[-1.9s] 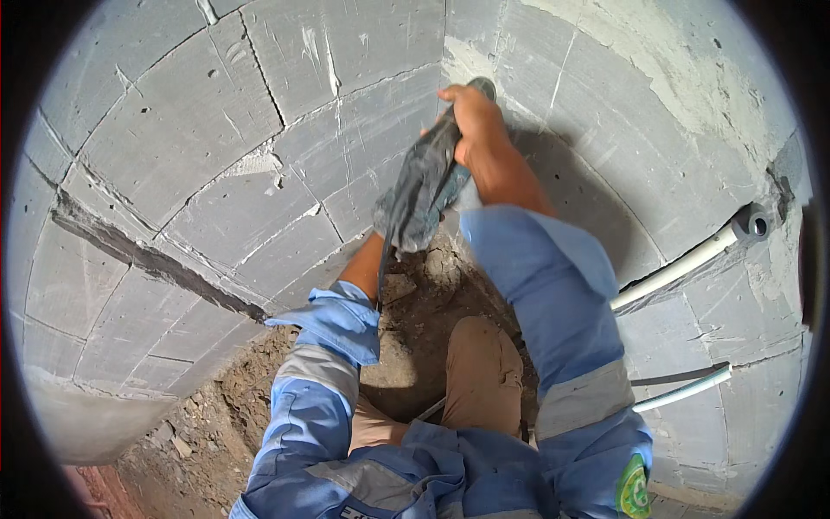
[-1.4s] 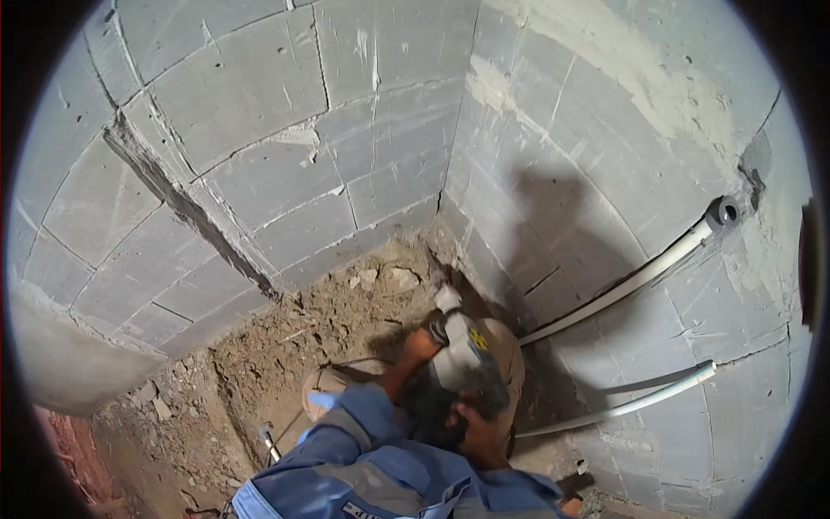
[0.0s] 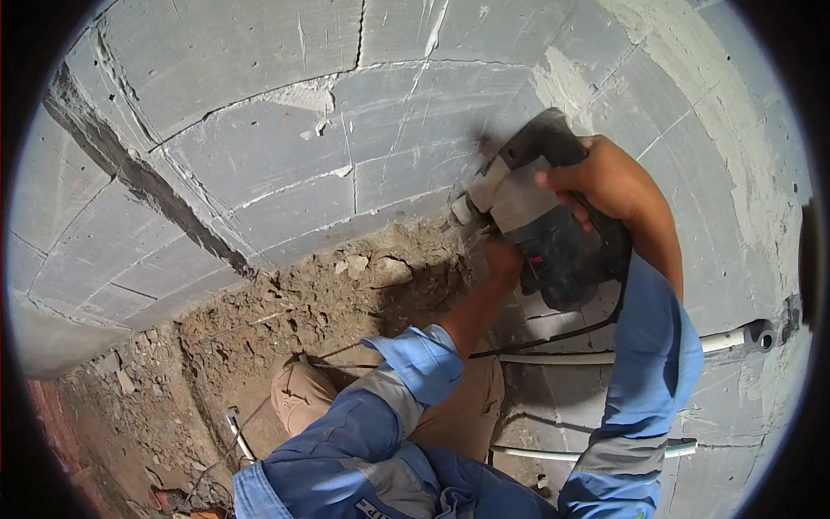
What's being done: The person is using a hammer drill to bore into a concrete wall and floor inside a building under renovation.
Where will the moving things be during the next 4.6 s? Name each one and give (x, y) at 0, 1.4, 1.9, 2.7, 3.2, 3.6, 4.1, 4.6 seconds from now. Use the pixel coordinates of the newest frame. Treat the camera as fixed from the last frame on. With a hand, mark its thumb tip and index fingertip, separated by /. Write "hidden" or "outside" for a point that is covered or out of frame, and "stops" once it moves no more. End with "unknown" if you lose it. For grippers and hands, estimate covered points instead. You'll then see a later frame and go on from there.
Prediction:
grey and black corded hammer drill: (545, 214) (465, 330) (540, 385) (527, 227) (540, 191) (551, 191) (546, 200) (541, 232)
left hand: (519, 231)/(515, 225) (459, 363)/(463, 345) (519, 336)/(522, 317) (527, 229)/(528, 219) (523, 215)/(518, 220) (390, 378)/(384, 361) (343, 404)/(351, 398) (526, 275)/(528, 260)
right hand: (543, 179)/(570, 198) (450, 397)/(478, 362) (543, 463)/(554, 438) (538, 232)/(549, 213) (555, 157)/(574, 166) (559, 153)/(580, 166) (554, 170)/(569, 174) (560, 219)/(576, 222)

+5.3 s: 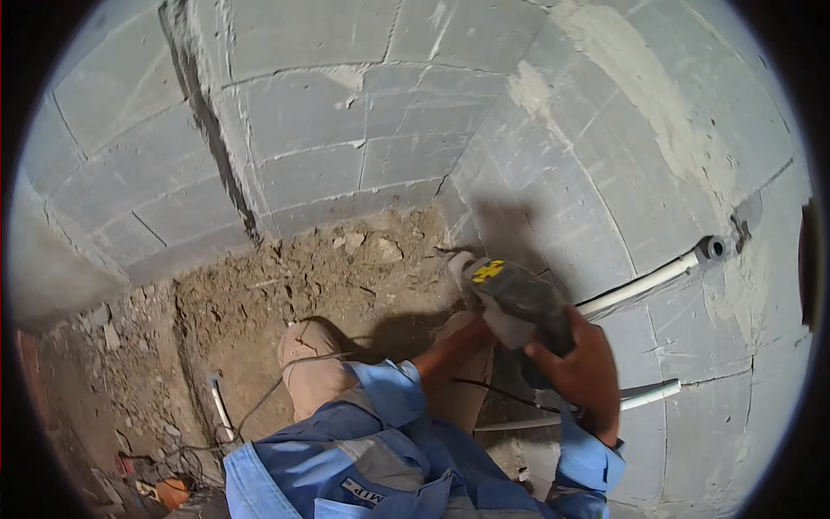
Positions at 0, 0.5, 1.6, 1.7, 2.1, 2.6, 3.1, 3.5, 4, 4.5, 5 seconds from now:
grey and black corded hammer drill: (515, 308) (550, 274) (493, 286) (486, 284) (474, 297) (535, 332) (514, 262) (501, 262) (522, 254) (479, 342) (552, 321)
left hand: (518, 292)/(528, 283) (546, 281)/(556, 274) unknown
right hand: (536, 349)/(552, 312) (573, 273)/(575, 245) (494, 292)/(503, 277) (497, 312)/(507, 285) (483, 340)/(494, 318) (568, 396)/(577, 359) (541, 282)/(543, 253) (497, 269)/(501, 252) (531, 252)/(534, 243) (477, 390)/(494, 347) (574, 355)/(578, 329)

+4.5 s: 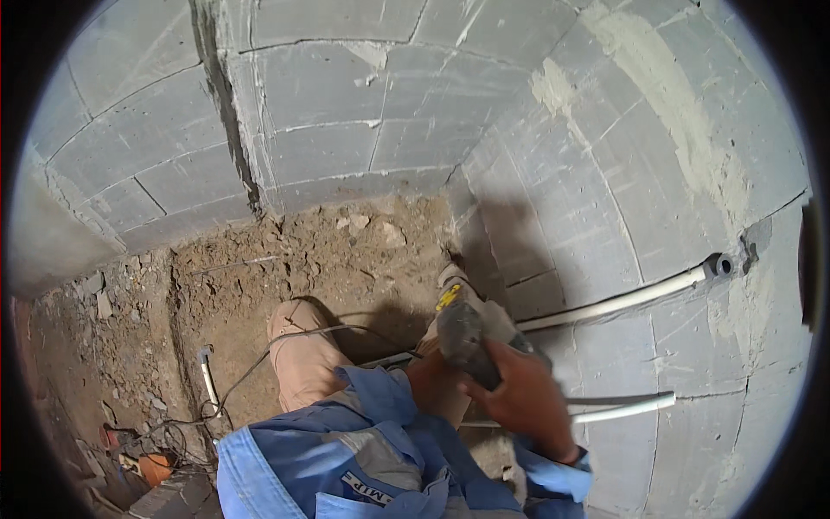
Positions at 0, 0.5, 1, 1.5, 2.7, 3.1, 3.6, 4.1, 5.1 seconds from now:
grey and black corded hammer drill: (471, 331) (545, 314) (517, 247) (534, 235) (554, 334) (515, 287) (511, 298) (483, 235) (539, 369)
right hand: (467, 381)/(486, 337) (568, 350)/(574, 324) (531, 245)/(537, 225) (542, 214)/(551, 213) (578, 361)/(578, 338) (551, 323)/(551, 300) (536, 328)/(542, 310) (473, 220)/(491, 201) (571, 403)/(587, 372)

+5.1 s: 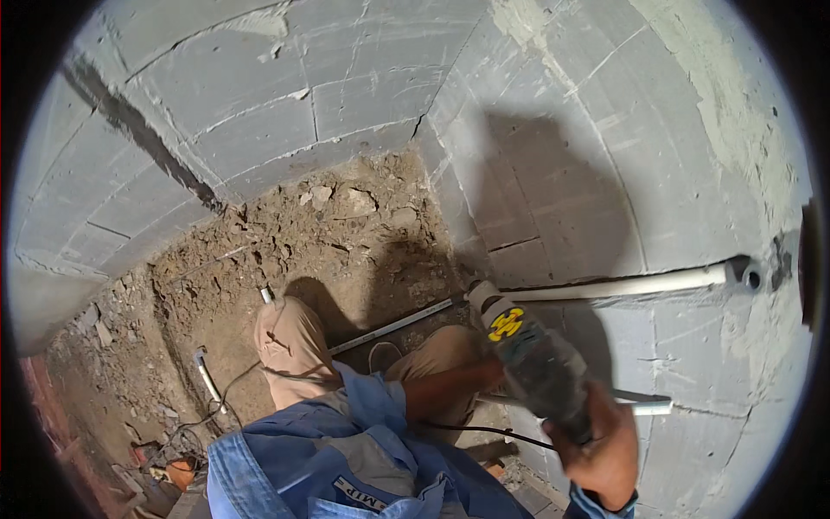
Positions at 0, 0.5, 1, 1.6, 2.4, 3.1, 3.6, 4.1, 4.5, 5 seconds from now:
grey and black corded hammer drill: (529, 363) (503, 372) (530, 345) (519, 333) (526, 341) (502, 312) (535, 371) (520, 365) (524, 353) (519, 381)
left hand: (518, 348)/(527, 341) (473, 382)/(502, 376) (572, 380)/(530, 368) (547, 354)/(530, 354) (545, 359)/(521, 363) (501, 332)/(496, 331) (550, 390)/(533, 387) (529, 378)/(507, 381) (527, 358)/(510, 369) (524, 393)/(497, 392)
right hand: (550, 430)/(574, 395) (509, 453)/(520, 406) (544, 431)/(553, 393) (544, 407)/(548, 366) (523, 426)/(533, 389) (498, 383)/(505, 353) (524, 472)/(535, 416) (515, 450)/(522, 414) (518, 434)/(526, 400) (507, 467)/(519, 428)

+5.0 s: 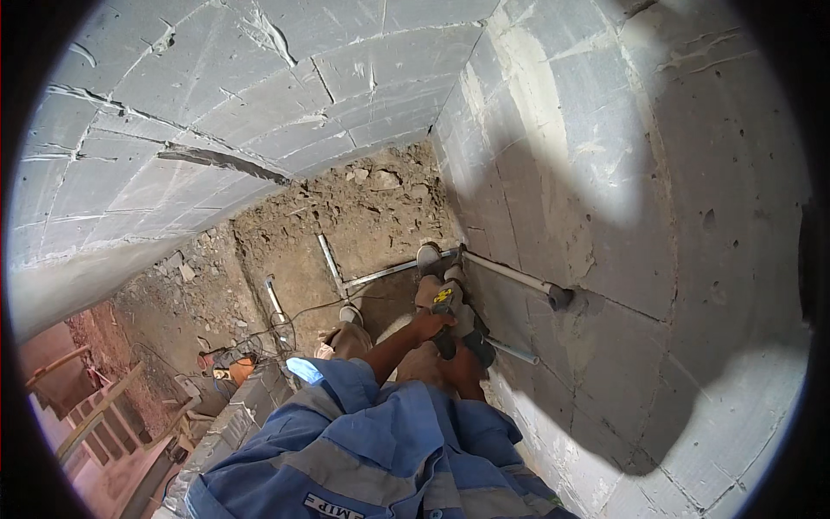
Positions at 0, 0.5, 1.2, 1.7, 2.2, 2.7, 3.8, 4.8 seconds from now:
grey and black corded hammer drill: (454, 313) (464, 309) (462, 315) (463, 314) (438, 315) (450, 299) (439, 269) (436, 275)
left hand: (452, 320)/(444, 317) (469, 317)/(462, 321) (467, 325)/(462, 326) (466, 325)/(460, 327) (445, 321)/(443, 322) (454, 313)/(450, 312) (434, 270)/(432, 270) (422, 266)/(426, 271)
right hand: (436, 359)/(451, 340) (450, 352)/(462, 336) (449, 365)/(462, 343) (447, 361)/(458, 344) (438, 360)/(451, 341) (435, 346)/(452, 328) (418, 302)/(433, 285) (413, 309)/(427, 290)

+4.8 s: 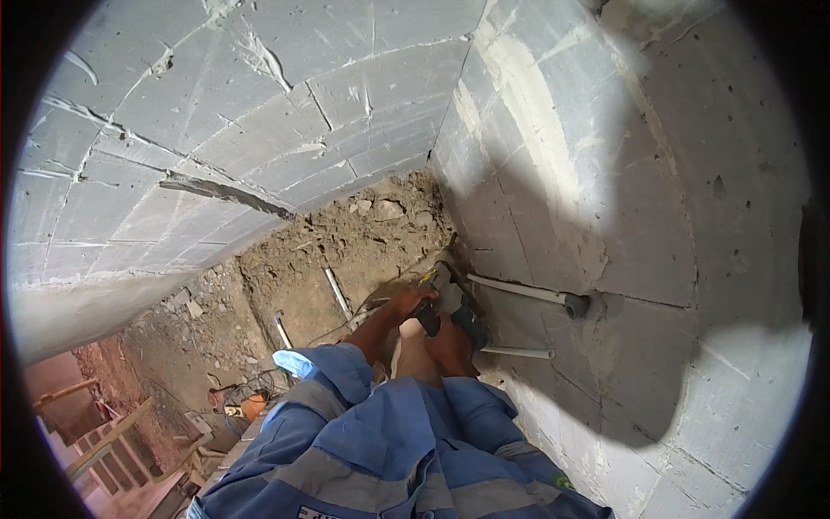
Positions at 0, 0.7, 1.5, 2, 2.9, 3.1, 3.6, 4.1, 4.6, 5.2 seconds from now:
grey and black corded hammer drill: (449, 298) (449, 296) (434, 395) (445, 401) (459, 368) (462, 388) (461, 390) (469, 371) (461, 378) (461, 373)
left hand: (433, 290)/(438, 295) (432, 293)/(434, 296) (423, 392)/(419, 391) (439, 399)/(437, 394) (443, 365)/(445, 354) (441, 383)/(443, 375) (447, 382)/(445, 381) (450, 362)/(448, 363) (441, 372)/(441, 373) (442, 364)/(440, 368)
right hand: (427, 335)/(440, 315) (427, 333)/(441, 313) (404, 428)/(424, 409) (420, 431)/(437, 414) (443, 397)/(455, 387) (436, 417)/(447, 404) (435, 423)/(448, 406) (444, 401)/(454, 386) (436, 415)/(448, 399) (441, 409)/(449, 394)

